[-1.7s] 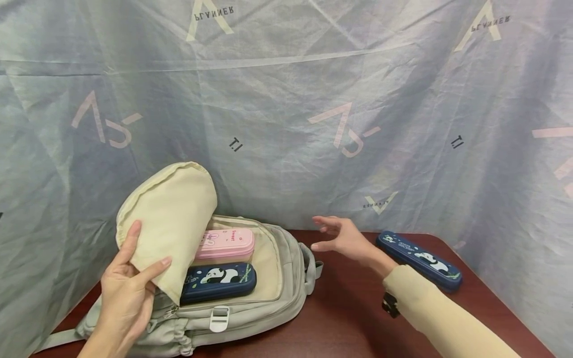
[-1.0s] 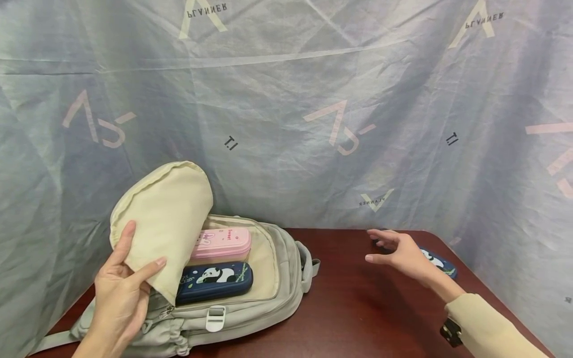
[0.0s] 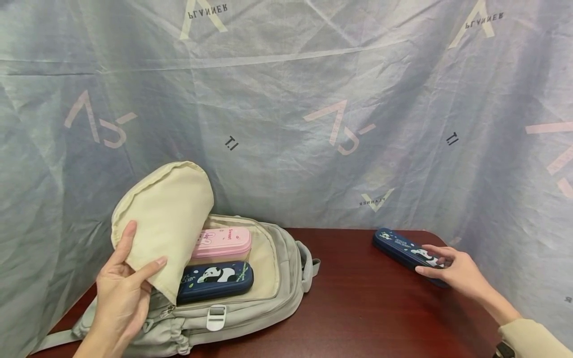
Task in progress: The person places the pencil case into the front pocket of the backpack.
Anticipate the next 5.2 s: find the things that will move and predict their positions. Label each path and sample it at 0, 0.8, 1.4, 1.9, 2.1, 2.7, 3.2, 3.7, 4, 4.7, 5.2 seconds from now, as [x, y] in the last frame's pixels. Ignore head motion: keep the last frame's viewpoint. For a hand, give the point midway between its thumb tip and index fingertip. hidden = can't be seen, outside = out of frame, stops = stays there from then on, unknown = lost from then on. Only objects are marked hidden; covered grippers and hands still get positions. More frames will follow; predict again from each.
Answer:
navy panda pencil case: [415, 256] [415, 257] [412, 257] [406, 265] [403, 268] [390, 274] [385, 274] [385, 275] [383, 275] [378, 275] [376, 273]
right hand: [421, 257] [443, 264] [439, 266] [434, 269] [431, 271] [419, 275] [416, 274] [415, 274] [413, 276] [408, 274] [407, 273]

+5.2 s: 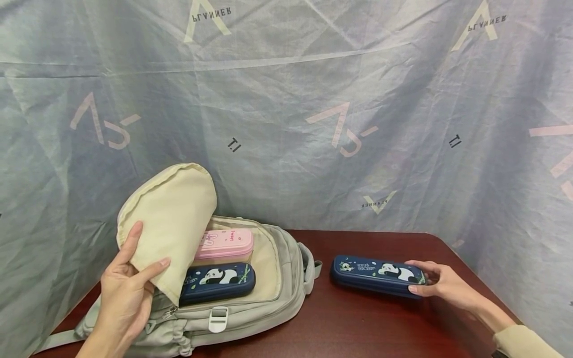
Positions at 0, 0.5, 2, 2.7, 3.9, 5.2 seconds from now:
navy panda pencil case: [379, 275] [377, 270] [335, 259] [292, 261] [237, 267] [221, 266]
right hand: [410, 275] [409, 269] [366, 256] [323, 257] [267, 260] [246, 260]

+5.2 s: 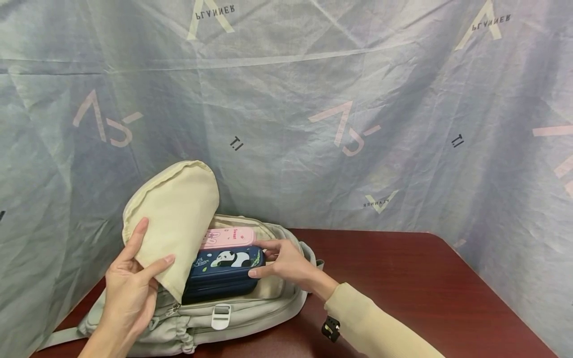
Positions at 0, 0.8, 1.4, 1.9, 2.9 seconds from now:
navy panda pencil case: [224, 265] [221, 264] [218, 266] [217, 266] [240, 270]
light gray backpack with pocket flap: [178, 242] [179, 241] [179, 242] [179, 242] [196, 262]
left hand: [159, 237] [160, 237] [161, 236] [161, 237] [230, 273]
right hand: [249, 259] [242, 261] [234, 263] [235, 263] [286, 270]

